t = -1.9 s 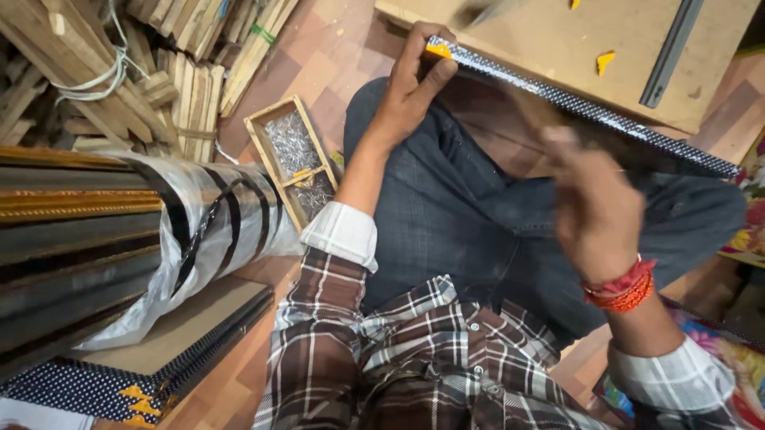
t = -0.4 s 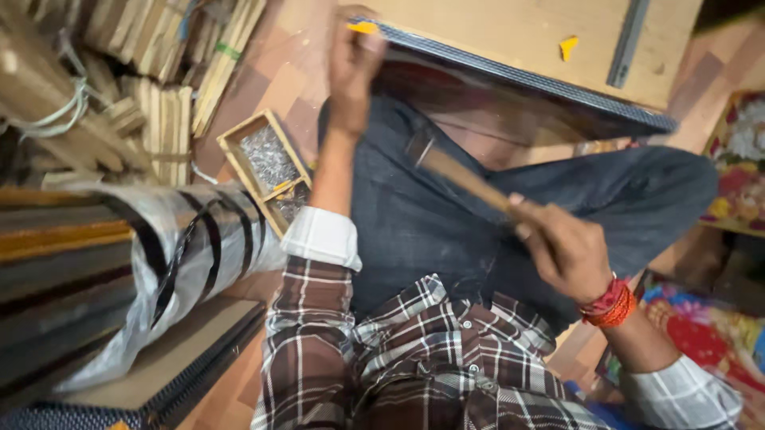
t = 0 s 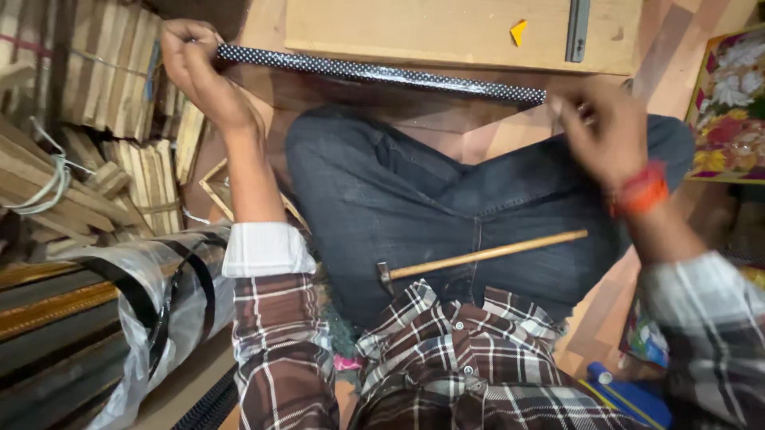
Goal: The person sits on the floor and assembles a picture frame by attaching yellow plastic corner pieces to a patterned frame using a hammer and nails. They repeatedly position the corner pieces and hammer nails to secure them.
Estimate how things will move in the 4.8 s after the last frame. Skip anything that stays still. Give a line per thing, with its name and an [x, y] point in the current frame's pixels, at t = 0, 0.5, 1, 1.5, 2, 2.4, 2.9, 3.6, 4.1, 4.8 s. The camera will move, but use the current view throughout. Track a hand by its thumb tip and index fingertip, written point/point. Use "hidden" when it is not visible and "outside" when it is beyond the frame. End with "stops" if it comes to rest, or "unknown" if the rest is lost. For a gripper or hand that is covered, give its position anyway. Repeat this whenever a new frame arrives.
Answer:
polka-dot picture frame: [382, 81] [377, 81] [374, 84] [366, 87] [369, 85] [372, 87] [378, 86] [358, 61] [356, 57] [375, 65]
yellow plastic corner piece: [519, 32] [536, 20] [527, 65] [518, 67] [520, 79] [516, 90] [535, 122] [508, 64] [505, 63] [516, 81]
left hand: [206, 41]/[208, 39] [516, 88]/[527, 48] [504, 75]/[520, 36] [488, 84]/[517, 45] [487, 90]/[516, 53] [486, 96]/[515, 73] [475, 88]/[511, 51] [262, 193]/[259, 186] [248, 162]/[244, 160] [508, 86]/[511, 73]
right hand: [548, 113]/[556, 108] [541, 20]/[541, 14] [544, 60]/[547, 54] [522, 71]/[534, 63] [523, 86]/[540, 67] [519, 92]/[527, 83] [542, 124]/[553, 118] [522, 76]/[528, 74] [522, 74]/[524, 69] [514, 88]/[520, 86]

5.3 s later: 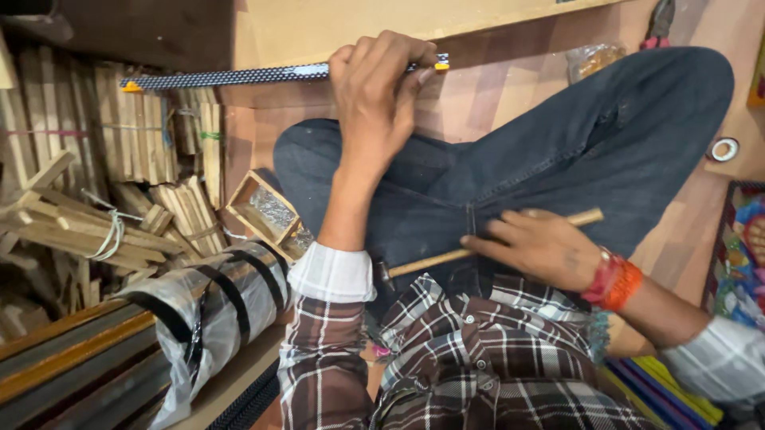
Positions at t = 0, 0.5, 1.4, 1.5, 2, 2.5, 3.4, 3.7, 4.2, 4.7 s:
polka-dot picture frame: [287, 84] [290, 86] [281, 94] [281, 96] [284, 90] [282, 90] [280, 90] [282, 90] [292, 94] [418, 94]
wooden-handled hammer: [478, 248] [501, 138] [536, 114] [539, 119] [566, 106] [517, 107] [519, 104] [526, 102] [533, 115] [591, 105]
left hand: [422, 75]/[424, 60] [431, 70]/[425, 60] [434, 72]/[424, 64] [432, 72]/[422, 63] [435, 75]/[415, 39] [437, 74]/[415, 34] [434, 74]/[412, 39] [439, 72]/[412, 39] [452, 76]/[425, 62] [316, 66]/[300, 65]
right hand: [500, 257]/[465, 230] [526, 201]/[534, 158] [569, 179]/[559, 145] [566, 183]/[557, 149] [581, 184]/[579, 148] [583, 189]/[558, 148] [580, 191]/[547, 147] [571, 181]/[544, 137] [563, 190]/[563, 152] [529, 198]/[523, 176]

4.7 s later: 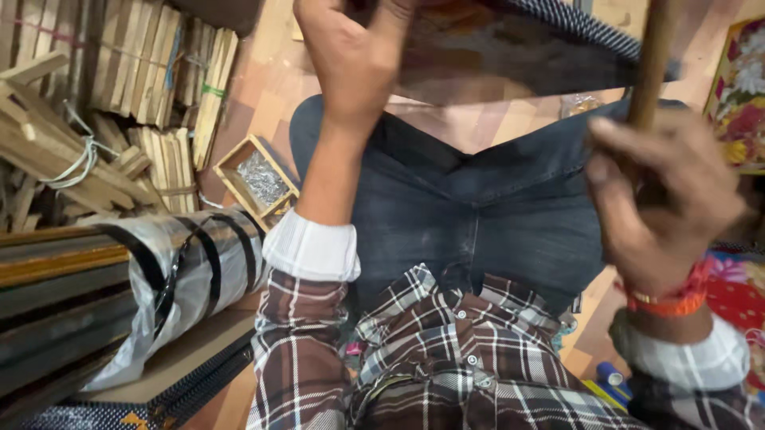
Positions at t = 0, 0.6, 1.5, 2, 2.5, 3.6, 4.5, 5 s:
polka-dot picture frame: [502, 48] [557, 73] [413, 99] [461, 92] [520, 86] [500, 87] stops
wooden-handled hammer: [648, 84] hidden hidden hidden [432, 39] [490, 81] [518, 59] [535, 46]
yellow plastic corner piece: hidden hidden [369, 26] [364, 36] [354, 45] [350, 42] [368, 43] [366, 43]
left hand: outside [366, 34]/[370, 29] [269, 172]/[265, 169] [302, 81]/[290, 70] [369, 41]/[368, 34] [365, 47]/[341, 5] [384, 59]/[375, 40] [383, 59]/[373, 39]
right hand: [587, 152]/[595, 125] [403, 47]/[413, 36] [417, 47]/[416, 29] [409, 59]/[404, 42] [416, 61]/[419, 26] [568, 146]/[552, 96] [570, 144]/[530, 96] [561, 143]/[534, 101]

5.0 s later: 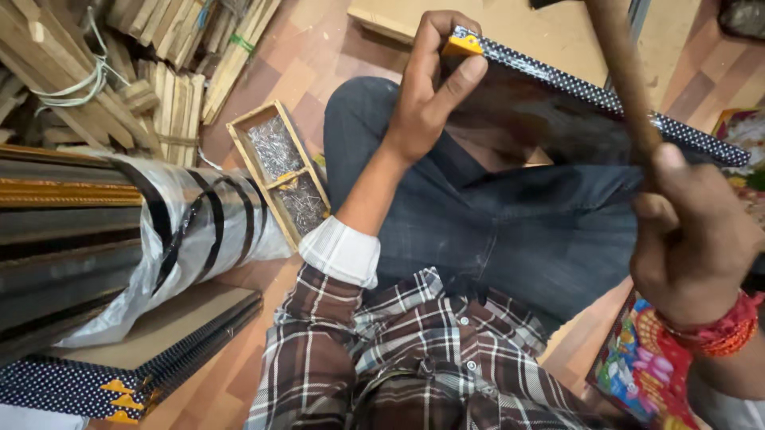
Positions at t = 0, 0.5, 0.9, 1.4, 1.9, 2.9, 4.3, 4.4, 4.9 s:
polka-dot picture frame: [586, 117] [594, 115] [506, 56] [487, 57] [478, 12] [470, 30] [472, 25] [469, 16] [460, 22]
wooden-handled hammer: [631, 90] [569, 117] [494, 245] [504, 264] stops
yellow plastic corner piece: [465, 44] [462, 41] [411, 9] outside outside outside outside outside outside
yellow plastic corner piece: hidden hidden hidden hidden outside [642, 28] [617, 35] [615, 33] [602, 39]
left hand: [480, 64]/[469, 42] [478, 62]/[470, 36] outside [481, 34]/outside [598, 97]/[625, 47] [598, 41]/[651, 2] [390, 22]/outside [300, 51]/[288, 44] [284, 142]/[286, 136]
right hand: [633, 185]/[630, 141] [627, 200]/[619, 153] [543, 269]/[524, 244] [560, 38]/[571, 3] outside [639, 40]/[660, 33] [625, 53]/[643, 46] [619, 51]/[639, 47] [608, 53]/[624, 56]

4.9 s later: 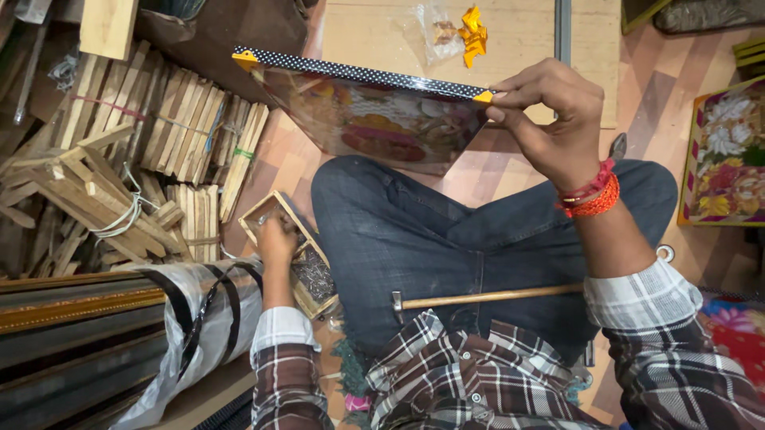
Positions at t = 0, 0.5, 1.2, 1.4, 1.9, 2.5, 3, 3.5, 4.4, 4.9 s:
polka-dot picture frame: [371, 113] [372, 118] [370, 106] [373, 102] [394, 95] [405, 98] [388, 104] [384, 108] stops
wooden-handled hammer: [488, 296] [488, 296] [488, 296] [488, 296] [509, 292] [518, 205] [576, 181] [629, 167] [681, 144] [594, 155]
yellow plastic corner piece: [244, 56] [243, 61] [257, 71] [261, 68] [297, 55] [315, 58] [290, 67] [279, 74] stops
yellow plastic corner piece: [483, 97] [482, 101] [490, 115] [496, 114] [511, 115] [511, 119] [506, 127] [505, 131] [500, 124] [501, 123]
left hand: [287, 225]/[289, 220] [316, 181]/[305, 178] [483, 114]/[485, 103] [491, 113]/[488, 103] [496, 118]/[502, 106] [500, 121]/[502, 110] [497, 126]/[491, 111] [493, 130]/[488, 101] [494, 130]/[500, 74] [495, 130]/[496, 75]
right hand: [494, 105]/[504, 105] [491, 109]/[504, 108] [490, 126]/[502, 118] [494, 124]/[508, 116] [513, 309]/[491, 271] [524, 248]/[528, 213] [606, 225]/[611, 184] [635, 215]/[642, 173] [652, 212]/[656, 161] [621, 212]/[608, 167]

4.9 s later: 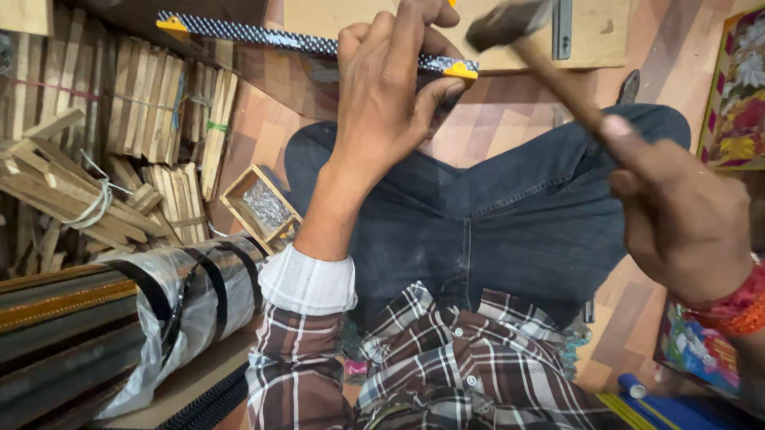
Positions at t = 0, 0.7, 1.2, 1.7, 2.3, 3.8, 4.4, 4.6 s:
polka-dot picture frame: [313, 57] [300, 66] [487, 102] [465, 101] [449, 108] [468, 100] stops
wooden-handled hammer: [574, 102] [602, 143] [385, 89] [314, 51] [316, 69] [373, 116] [351, 94] [336, 107]
yellow plastic corner piece: [171, 24] [155, 53] hidden hidden hidden hidden hidden hidden
yellow plastic corner piece: [460, 70] [431, 46] [331, 90] [317, 83] [318, 86] [322, 89] [326, 85] [329, 86]
left hand: [458, 79]/[445, 7] [429, 73]/[408, 47] [325, 95]/[326, 83] [257, 179]/[251, 174] [267, 199]/[265, 196] [329, 88]/[329, 79] [340, 89]/[333, 73] [341, 91]/[334, 75]
right hand: [608, 169]/[589, 116] [585, 206]/[616, 148] [374, 117]/[372, 86] [340, 91]/[345, 85] [343, 92]/[343, 87] [459, 162]/[422, 128] [452, 147]/[413, 114] [452, 146]/[408, 115]

